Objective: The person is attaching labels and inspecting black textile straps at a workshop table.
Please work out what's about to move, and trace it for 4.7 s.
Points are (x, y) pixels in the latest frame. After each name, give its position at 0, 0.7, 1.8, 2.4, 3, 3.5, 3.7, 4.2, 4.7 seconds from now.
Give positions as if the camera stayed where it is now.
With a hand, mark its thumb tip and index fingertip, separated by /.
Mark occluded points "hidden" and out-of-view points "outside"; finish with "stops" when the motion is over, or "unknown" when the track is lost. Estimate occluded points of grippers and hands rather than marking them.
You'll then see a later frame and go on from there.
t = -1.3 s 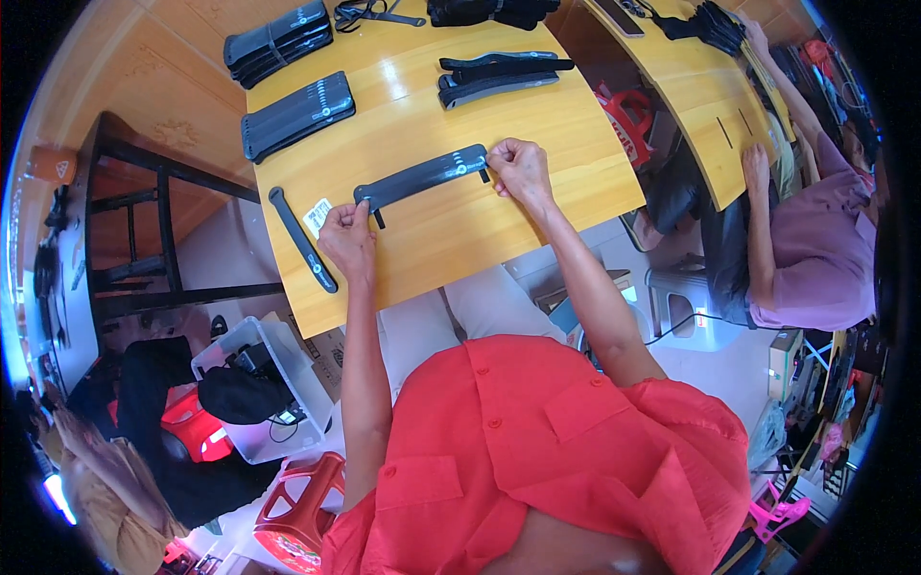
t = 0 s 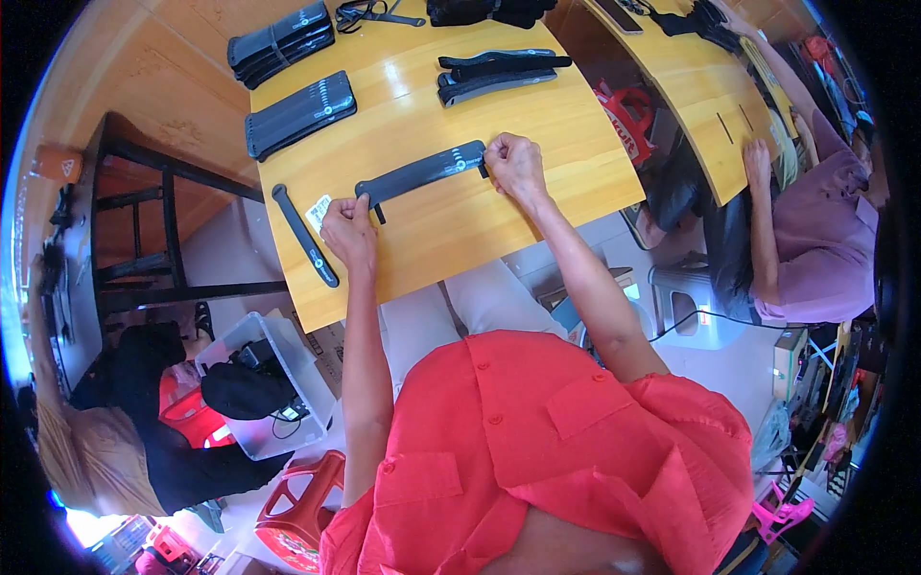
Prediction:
gray-black strap with white logo: (304, 236) (304, 236) (304, 236) (304, 236) (304, 236) (304, 236) (310, 234) (344, 281) (349, 277)
left hand: (363, 196)/(360, 209) (363, 195)/(359, 207) (411, 214)/(376, 187) (459, 210)/(418, 173) (428, 207)/(372, 173) (329, 337)/(328, 324) (342, 339)/(346, 327) (374, 299)/(387, 290) (385, 291)/(405, 278)
right hand: (491, 153)/(491, 157) (489, 154)/(488, 158) (490, 174)/(493, 152) (452, 196)/(453, 156) (448, 192)/(450, 146) (338, 298)/(325, 264) (338, 285)/(329, 266) (395, 312)/(389, 296) (433, 308)/(418, 300)

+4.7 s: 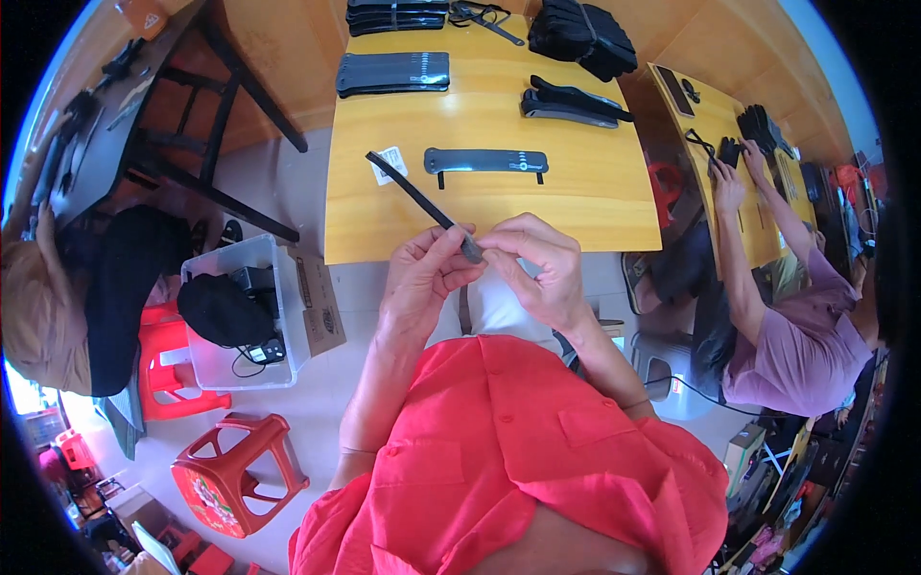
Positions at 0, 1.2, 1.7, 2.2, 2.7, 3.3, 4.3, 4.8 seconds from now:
gray-black strap with white logo: (423, 203) (417, 194) (415, 191) (398, 221) (403, 249) (434, 258) (435, 283) (467, 264)
left hand: (450, 228)/(466, 227) (473, 228)/(473, 226) (468, 232)/(470, 225) (448, 251)/(428, 274) (429, 288)/(398, 313) (435, 264)/(440, 301) (410, 273)/(410, 318) (452, 243)/(455, 293)
right hand: (492, 253)/(484, 241) (502, 247)/(497, 239) (498, 250)/(494, 245) (472, 256)/(469, 255) (434, 293)/(436, 291) (458, 264)/(451, 275) (469, 250)/(463, 271) (476, 269)/(468, 248)

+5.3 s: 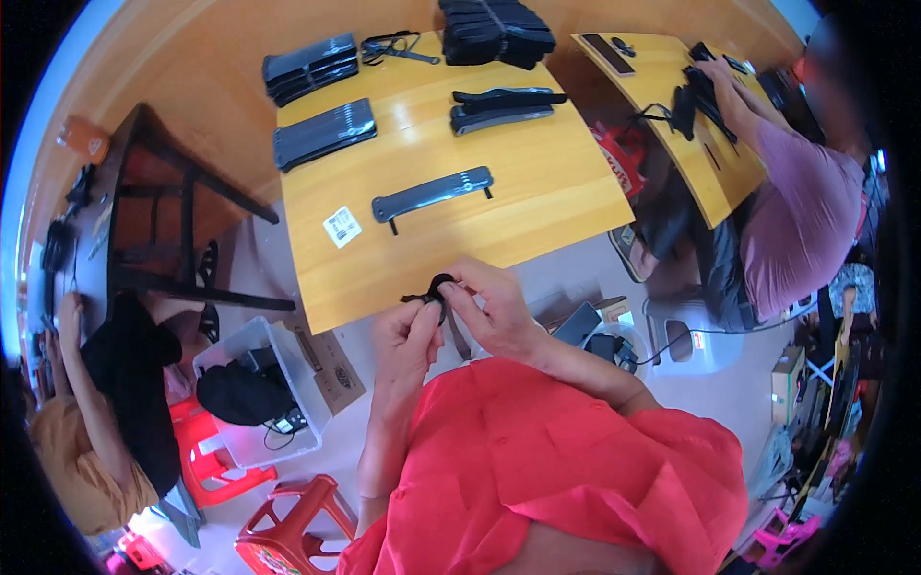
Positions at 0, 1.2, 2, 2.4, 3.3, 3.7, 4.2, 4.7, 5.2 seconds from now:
gray-black strap with white logo: (433, 295) (316, 247) (307, 249) stops
gray-black strap with white logo: hidden (611, 206) (563, 238) (536, 230) (416, 279) (336, 264) (325, 256) (306, 267) (331, 257)
left hand: (431, 302)/(436, 340) (321, 282)/(339, 303) (188, 238)/(86, 315) unknown
right hand: (448, 285)/(442, 280) (650, 148)/(640, 140) (603, 159)/(588, 157) (583, 155)/(568, 155) (444, 287)/(431, 269) (405, 324)/(388, 318) (395, 328)/(380, 294) (402, 334)/(386, 322) (417, 328)/(403, 314)

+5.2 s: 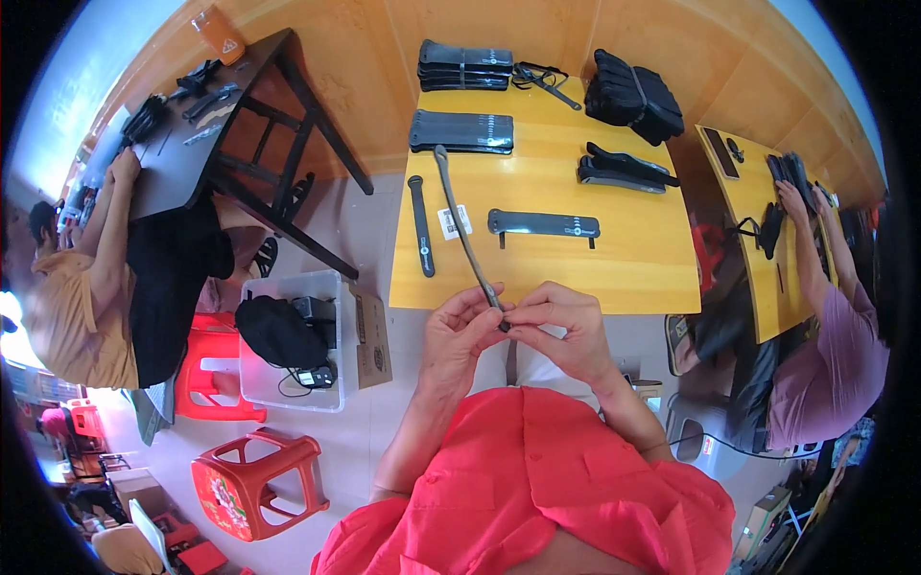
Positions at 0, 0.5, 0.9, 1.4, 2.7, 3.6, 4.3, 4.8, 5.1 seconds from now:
gray-black strap with white logo: (465, 241) (475, 240) (468, 239) (464, 234) (463, 252) (511, 305) (479, 272) (508, 264) (499, 276)
left hand: (495, 309)/(495, 284) (498, 301)/(499, 280) (494, 297)/(498, 277) (494, 291)/(492, 273) (491, 307)/(483, 302) (500, 348)/(483, 357) (480, 356)/(477, 363) (491, 352)/(485, 359) (494, 341)/(493, 350)
right hand: (515, 332)/(511, 316) (523, 321)/(516, 310) (524, 313)/(517, 305) (523, 310)/(517, 299) (511, 312)/(510, 309) (505, 350)/(505, 351) (501, 353)/(504, 351) (506, 351)/(509, 348) (517, 336)/(519, 331)

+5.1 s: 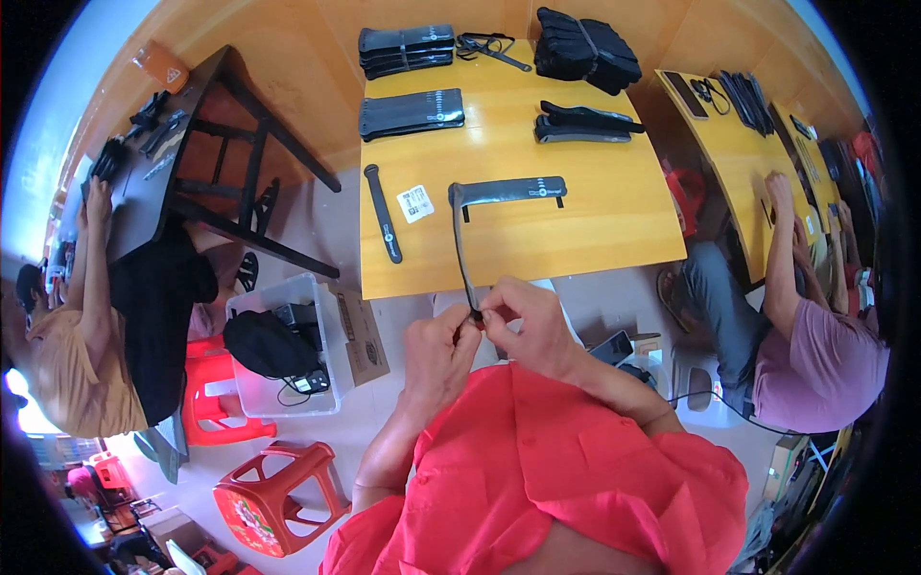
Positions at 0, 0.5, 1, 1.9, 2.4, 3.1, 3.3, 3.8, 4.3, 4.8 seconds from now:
gray-black strap with white logo: (460, 252) (454, 254) (460, 274) (493, 296) (489, 293) (478, 295) (467, 308) (373, 208) (390, 185) (406, 192)
black strap with loop end: hidden hidden hidden (509, 284) (540, 260) (580, 250) (605, 244) (646, 294) (639, 284) (628, 280)
left hand: (466, 319)/(467, 329) (472, 302)/(464, 316) (474, 295)/(475, 315) (478, 295)/(475, 334) (449, 300)/(442, 339) (399, 314)/(389, 357) (345, 339)/(347, 374) (307, 248)/(326, 276) (385, 222)/(398, 220) (386, 244)/(403, 249)
right hand: (489, 311)/(490, 306) (482, 298)/(478, 301) (482, 294)/(484, 300) (517, 267)/(516, 292) (564, 232)/(565, 255) (629, 215)/(625, 234) (664, 211)/(658, 218) (695, 238)/(696, 254) (672, 253)/(677, 267) (659, 262)/(663, 266)

